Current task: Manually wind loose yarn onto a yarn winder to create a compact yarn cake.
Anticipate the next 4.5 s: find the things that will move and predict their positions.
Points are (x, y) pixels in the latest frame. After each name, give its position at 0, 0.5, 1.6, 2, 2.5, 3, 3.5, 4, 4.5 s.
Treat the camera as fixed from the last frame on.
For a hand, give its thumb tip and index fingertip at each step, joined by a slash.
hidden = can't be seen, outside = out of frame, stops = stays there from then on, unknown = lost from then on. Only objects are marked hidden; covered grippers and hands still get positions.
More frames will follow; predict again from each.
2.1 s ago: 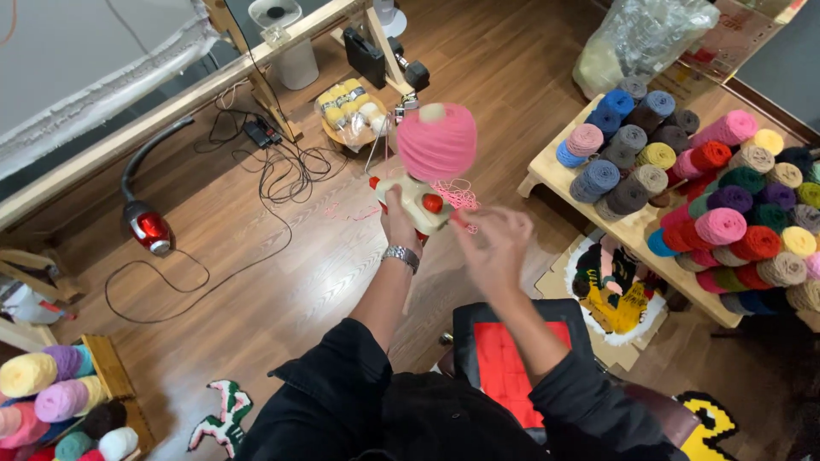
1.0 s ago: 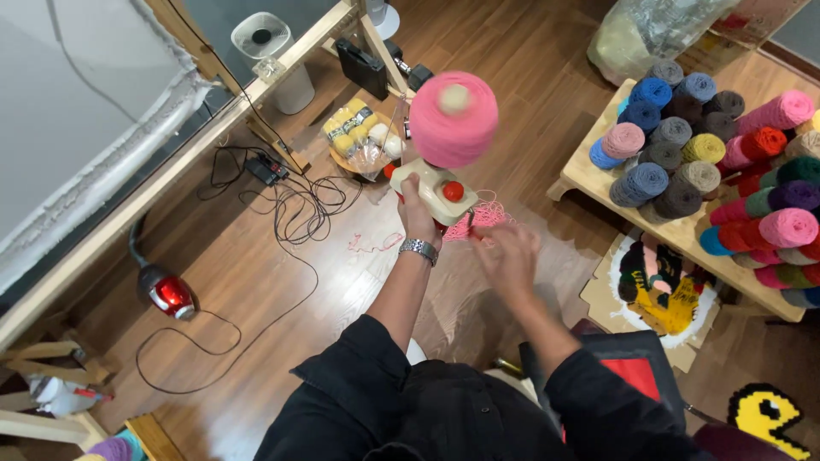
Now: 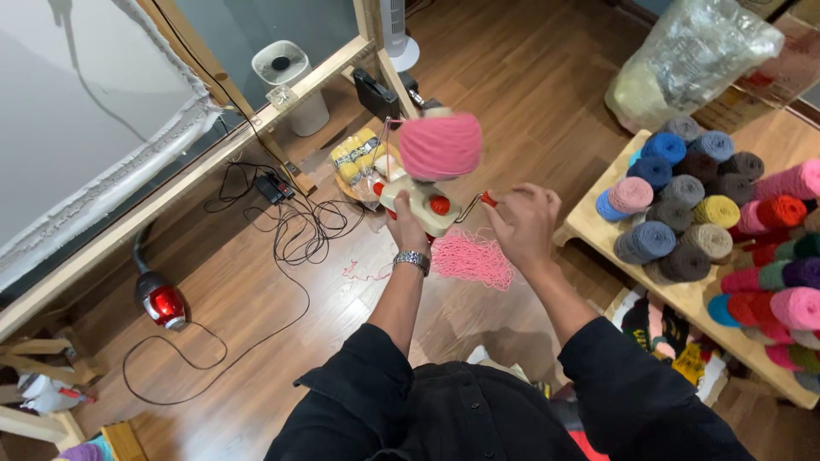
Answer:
cream and red yarn winder with pink yarn cake: (424, 196) (434, 180) (423, 171) (421, 175) (424, 180) (421, 187) (419, 187) (424, 188) (425, 189)
left hand: (408, 190)/(402, 190) (420, 173)/(413, 175) (408, 162)/(400, 168) (404, 165)/(398, 174) (405, 176)/(401, 180) (406, 184)/(406, 184) (407, 181)/(402, 184) (410, 180)/(404, 187) (417, 178)/(409, 191)
right hand: (487, 206)/(493, 202) (474, 230)/(475, 220) (468, 190)/(472, 182) (467, 220)/(465, 211) (450, 226)/(454, 218) (479, 181)/(482, 174) (459, 235)/(459, 226) (453, 235)/(455, 226) (482, 193)/(486, 185)

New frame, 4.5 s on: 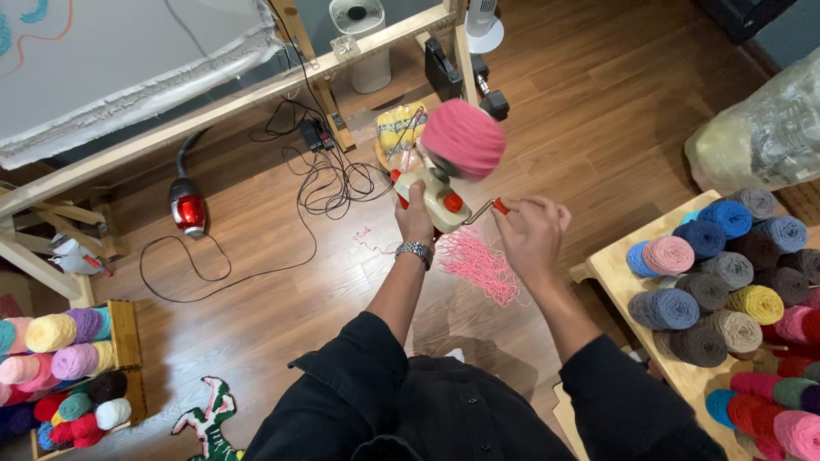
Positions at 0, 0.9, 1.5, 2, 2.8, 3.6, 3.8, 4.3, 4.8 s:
left hand: (429, 177)/(422, 186) (425, 171)/(415, 179) (426, 175)/(418, 183) (429, 181)/(421, 183) (426, 184)/(421, 185) (420, 178)/(418, 180) (421, 174)/(420, 174) stops
right hand: (496, 213)/(502, 207) (451, 242)/(455, 235) (483, 216)/(494, 209) (481, 235)/(487, 227) (460, 253)/(465, 247) (448, 260)/(453, 253) (479, 232)/(485, 227) (456, 239)/(466, 229) (488, 220)/(495, 214)

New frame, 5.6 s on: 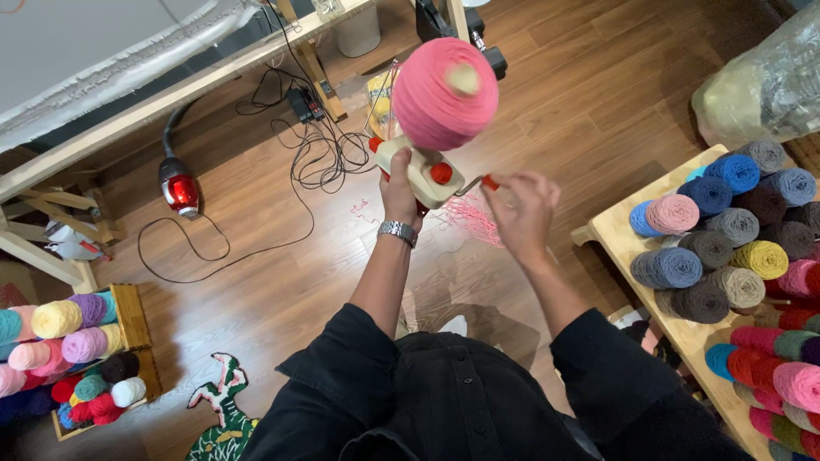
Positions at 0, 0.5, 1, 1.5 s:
left hand: (412, 153)/(407, 152) (416, 149)/(408, 151) (416, 149)/(410, 153) (419, 162)/(416, 166)
right hand: (485, 192)/(493, 182) (438, 235)/(443, 224) (439, 230)/(446, 218) (494, 194)/(500, 185)

